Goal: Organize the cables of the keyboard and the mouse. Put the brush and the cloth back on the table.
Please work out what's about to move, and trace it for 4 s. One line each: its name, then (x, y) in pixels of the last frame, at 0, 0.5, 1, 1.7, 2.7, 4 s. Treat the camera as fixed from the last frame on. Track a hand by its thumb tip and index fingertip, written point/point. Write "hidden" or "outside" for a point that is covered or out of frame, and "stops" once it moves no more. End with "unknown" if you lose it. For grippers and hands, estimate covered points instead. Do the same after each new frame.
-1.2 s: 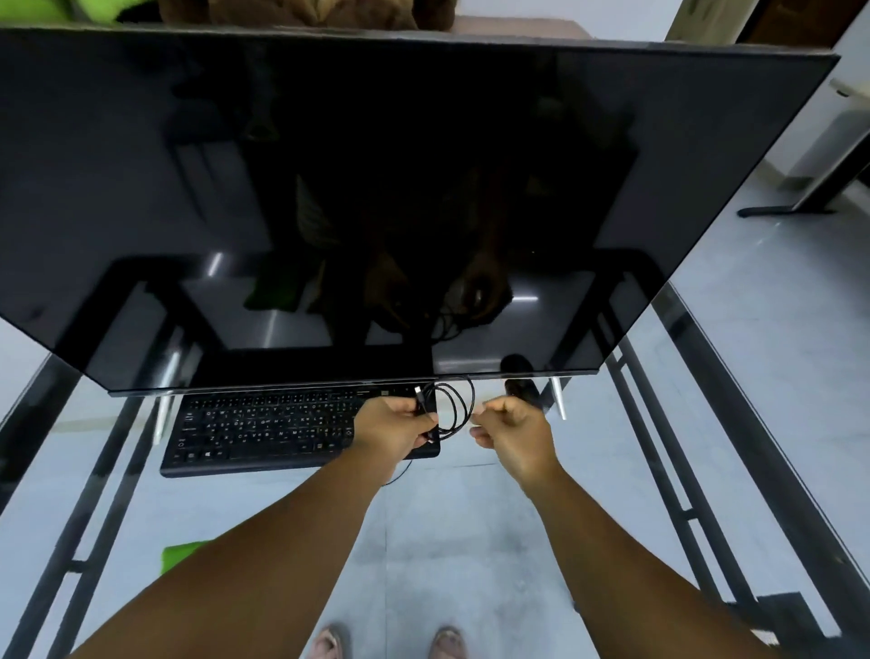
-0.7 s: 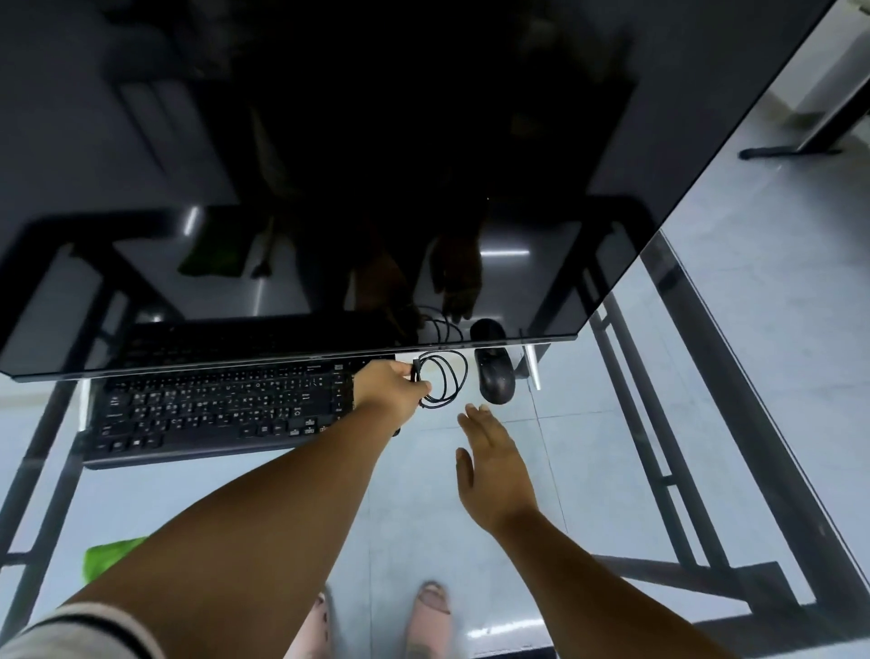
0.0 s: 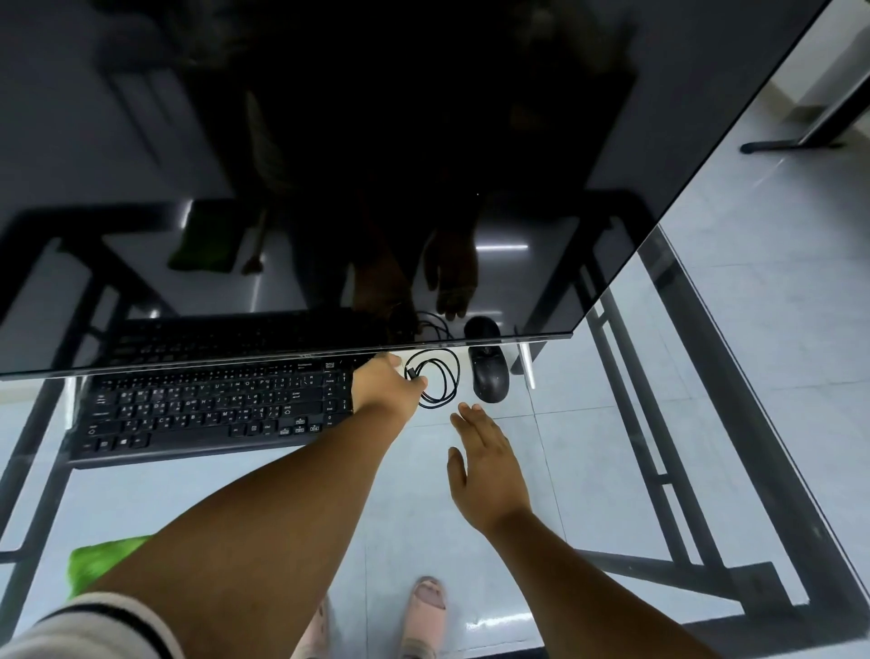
green folded cloth: (101, 564) (101, 564) (101, 564) (115, 629) outside outside
wooden-handled brush: hidden hidden (182, 617) (186, 611) outside outside
left hand: (423, 372)/(396, 359) (389, 382)/(376, 367) (187, 478)/(177, 462) (108, 614)/(55, 629) outside outside
right hand: (456, 452)/(456, 418) (451, 449)/(452, 413) (318, 502)/(322, 460) (191, 605)/(212, 606) outside outside

